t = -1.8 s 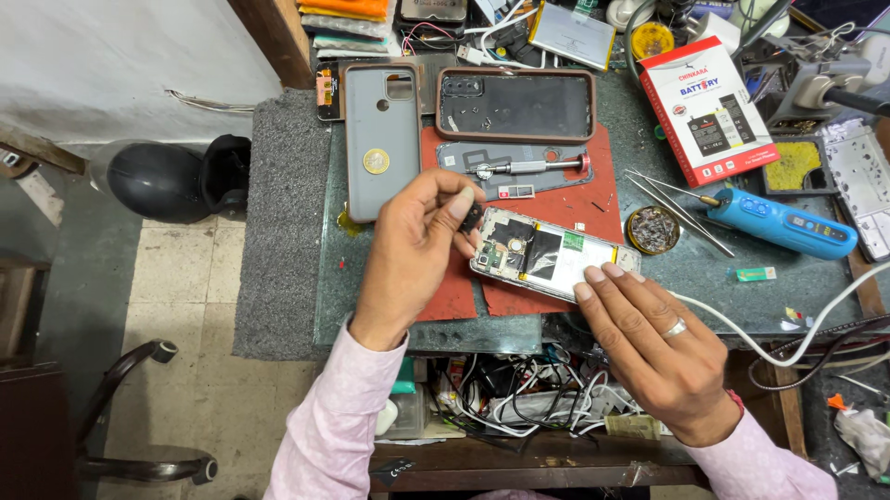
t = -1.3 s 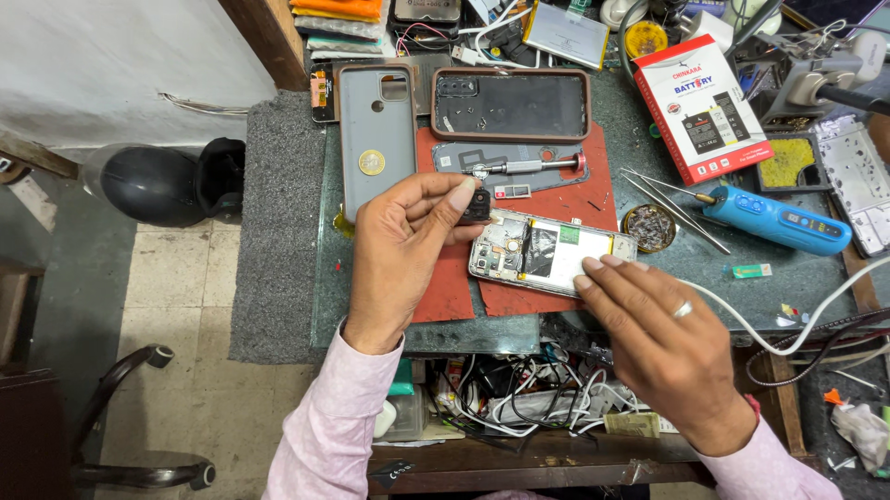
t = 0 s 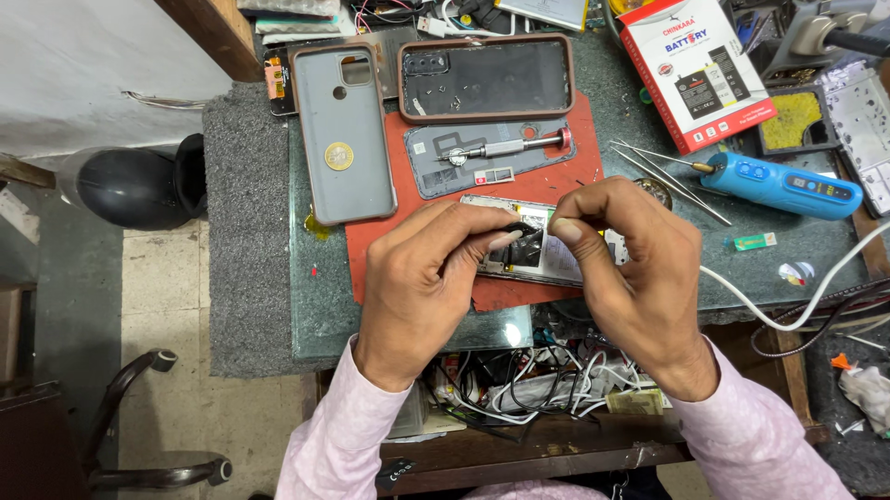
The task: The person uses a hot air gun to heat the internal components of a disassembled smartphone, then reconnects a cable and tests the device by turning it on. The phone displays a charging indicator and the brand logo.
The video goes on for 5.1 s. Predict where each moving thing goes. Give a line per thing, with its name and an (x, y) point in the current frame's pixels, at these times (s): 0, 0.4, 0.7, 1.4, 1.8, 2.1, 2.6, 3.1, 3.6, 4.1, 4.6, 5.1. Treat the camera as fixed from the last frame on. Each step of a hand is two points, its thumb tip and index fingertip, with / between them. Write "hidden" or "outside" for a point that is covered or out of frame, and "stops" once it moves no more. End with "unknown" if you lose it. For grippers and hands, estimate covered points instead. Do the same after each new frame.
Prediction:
small black plastic camera cover: (519, 229) (460, 199) (460, 189) (524, 240) (563, 161) (572, 162) stops
blue electric tool with thin metal rod: (780, 185) (780, 185) (780, 185) (780, 185) (780, 185) (780, 185) (803, 183) (811, 237) (714, 239) (646, 242) (695, 245) (701, 277)
small silver metal plate: hidden hidden hidden hidden hidden hidden hidden hidden hidden hidden (619, 235) (613, 258)
left hand: (500, 236)/(506, 218) (449, 204)/(446, 189) (450, 207)/(447, 176) (509, 245)/(509, 230) (456, 190)/(458, 158) (503, 253)/(487, 190) (523, 287)/(510, 193) (629, 312)/(593, 235) (622, 304)/(587, 232) (623, 300)/(583, 240) (609, 278)/(575, 219) (586, 253)/(575, 230)
right hand: (565, 218)/(569, 220) (606, 192)/(608, 198) (516, 308)/(523, 308) (558, 246)/(542, 220) (615, 165)/(601, 132) (781, 179)/(788, 134) (796, 206)/(807, 146) (778, 255)/(780, 199) (676, 248)/(654, 191) (599, 262)/(603, 205) (657, 188)/(629, 231) (705, 224)/(654, 217)

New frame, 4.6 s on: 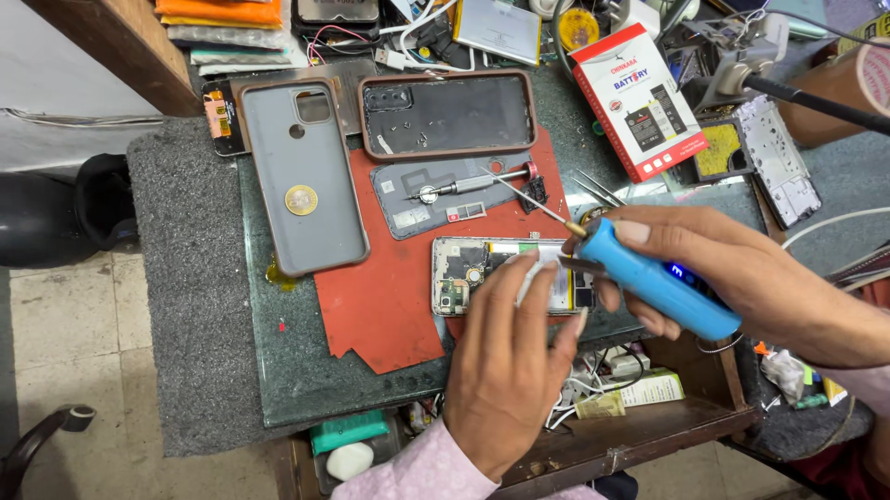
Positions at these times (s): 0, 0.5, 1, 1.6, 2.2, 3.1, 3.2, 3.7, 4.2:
blue electric tool with thin metal rod: (658, 282) (664, 309) (745, 326) (689, 322) (632, 298) (600, 314) (599, 316) stops
small silver metal plate: (580, 264) (577, 289) (593, 146) stops
left hand: (581, 321)/(545, 263) (560, 302)/(547, 277) (589, 170)/(584, 134) (609, 329)/(603, 294) (611, 358)/(565, 282) (580, 333)/(571, 266) stops
right hand: (622, 229)/(594, 267) (666, 261)/(615, 249) (777, 265)/(684, 250) (715, 260)/(627, 253) (589, 306)/(596, 259) (568, 335)/(562, 280) (568, 339)/(560, 278) (565, 353)/(551, 275) (563, 344)/(552, 268)

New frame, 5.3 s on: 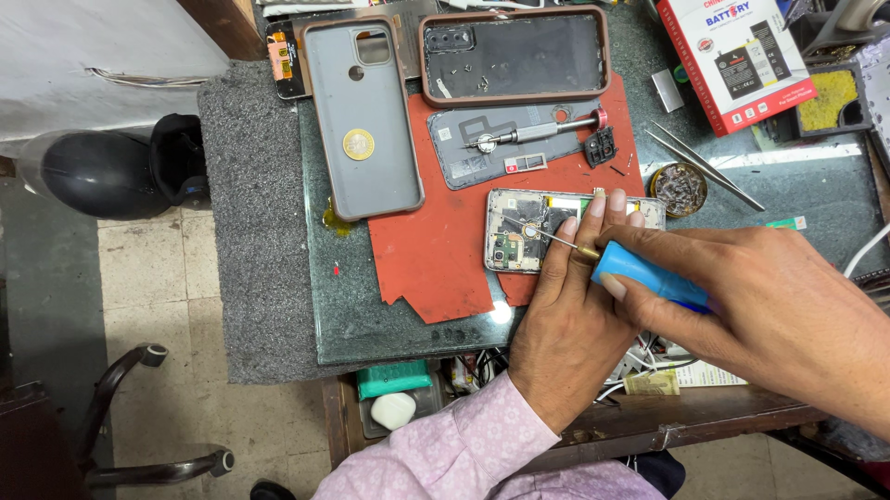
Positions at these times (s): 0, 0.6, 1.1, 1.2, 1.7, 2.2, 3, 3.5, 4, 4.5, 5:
left hand: (637, 292)/(640, 215) (634, 294)/(635, 217) (634, 294)/(637, 217) (628, 292)/(631, 217) (637, 293)/(641, 214) (632, 292)/(641, 214) (647, 292)/(639, 213) (641, 289)/(639, 213) (654, 300)/(636, 215) stops
right hand: (618, 299)/(609, 222) (606, 283)/(615, 234) (607, 282)/(617, 226) (610, 281)/(616, 220) (608, 277)/(615, 245) (609, 276)/(614, 218) (616, 278)/(620, 233) (615, 280)/(622, 241) (615, 277)/(629, 222) (611, 268)/(618, 219) (609, 267)/(618, 222)

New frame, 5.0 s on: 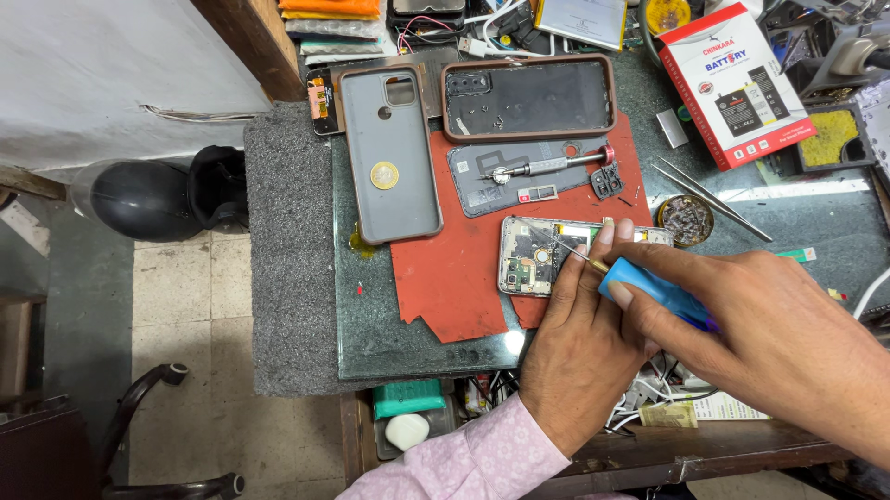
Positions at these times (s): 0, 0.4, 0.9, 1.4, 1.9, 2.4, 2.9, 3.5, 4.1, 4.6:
blue electric tool with thin metal rod: (662, 296) (671, 297) (757, 449) (653, 485) outside (705, 396) (658, 327) (651, 317) (675, 314) (705, 319)
left hand: (660, 334)/(643, 248) (667, 336)/(640, 247) (670, 374)/(665, 347) (559, 392)/(558, 388) (400, 418)/(395, 424) (298, 365)/(284, 361) (480, 284)/(481, 242) stops
right hand: (615, 296)/(625, 254) (628, 299)/(638, 252) (765, 455)/(733, 384) (642, 488)/(615, 435) outside/(588, 461) (691, 416)/(675, 339) (639, 344)/(610, 277) (633, 336)/(606, 272) (661, 328)/(625, 270) (693, 339)/(650, 279)

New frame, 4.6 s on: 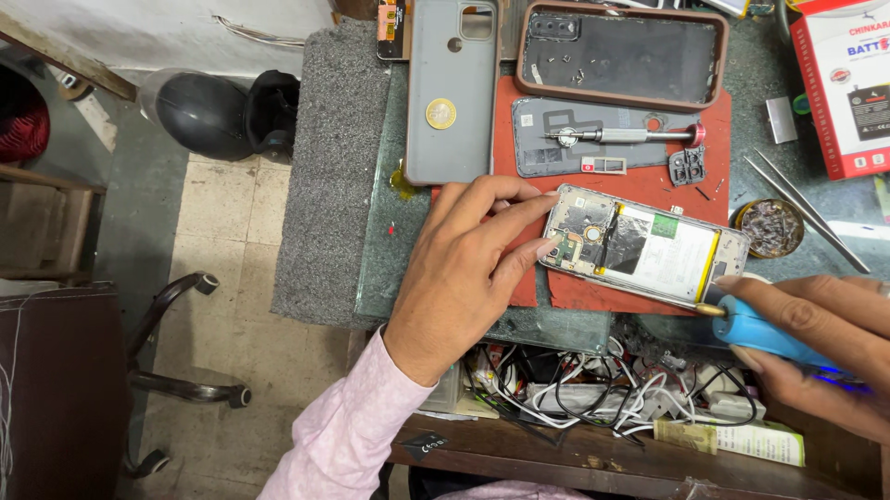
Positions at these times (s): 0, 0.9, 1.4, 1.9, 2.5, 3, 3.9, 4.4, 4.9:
blue electric tool with thin metal rod: (779, 336) (772, 333) (722, 335) (722, 338) (749, 349) (749, 346) (733, 340) (733, 346) (725, 343)
left hand: (546, 248)/(551, 197) (555, 254)/(552, 192) (620, 375)/(608, 267) (616, 364)/(608, 269) (603, 364)/(607, 268) (600, 362)/(607, 267) stops
right hand: (757, 355)/(723, 281) (751, 356)/(724, 275) (691, 355)/(687, 279) (695, 358)/(687, 286) (717, 360)/(712, 284) (716, 360)/(712, 289) (703, 352)/(701, 286) (706, 362)/(702, 288) (694, 359)/(690, 290)

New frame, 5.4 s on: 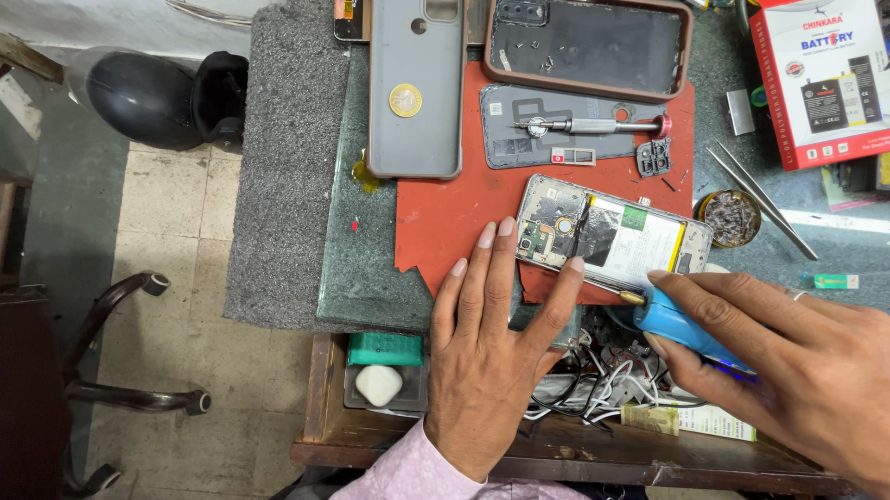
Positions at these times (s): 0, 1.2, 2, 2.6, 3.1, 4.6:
blue electric tool with thin metal rod: (695, 331) (691, 330) (723, 327) (795, 329) (829, 351) (848, 365)
left hand: (570, 355)/(577, 260) (569, 355)/(574, 262) (568, 353)/(579, 258) (574, 341)/(543, 255) (572, 354)/(553, 260) (671, 406)/(667, 300)
right hand: (665, 347)/(659, 273) (662, 352)/(658, 280) (692, 346)/(683, 279) (759, 352)/(733, 275) (796, 367)/(774, 290) (812, 387)/(794, 307)

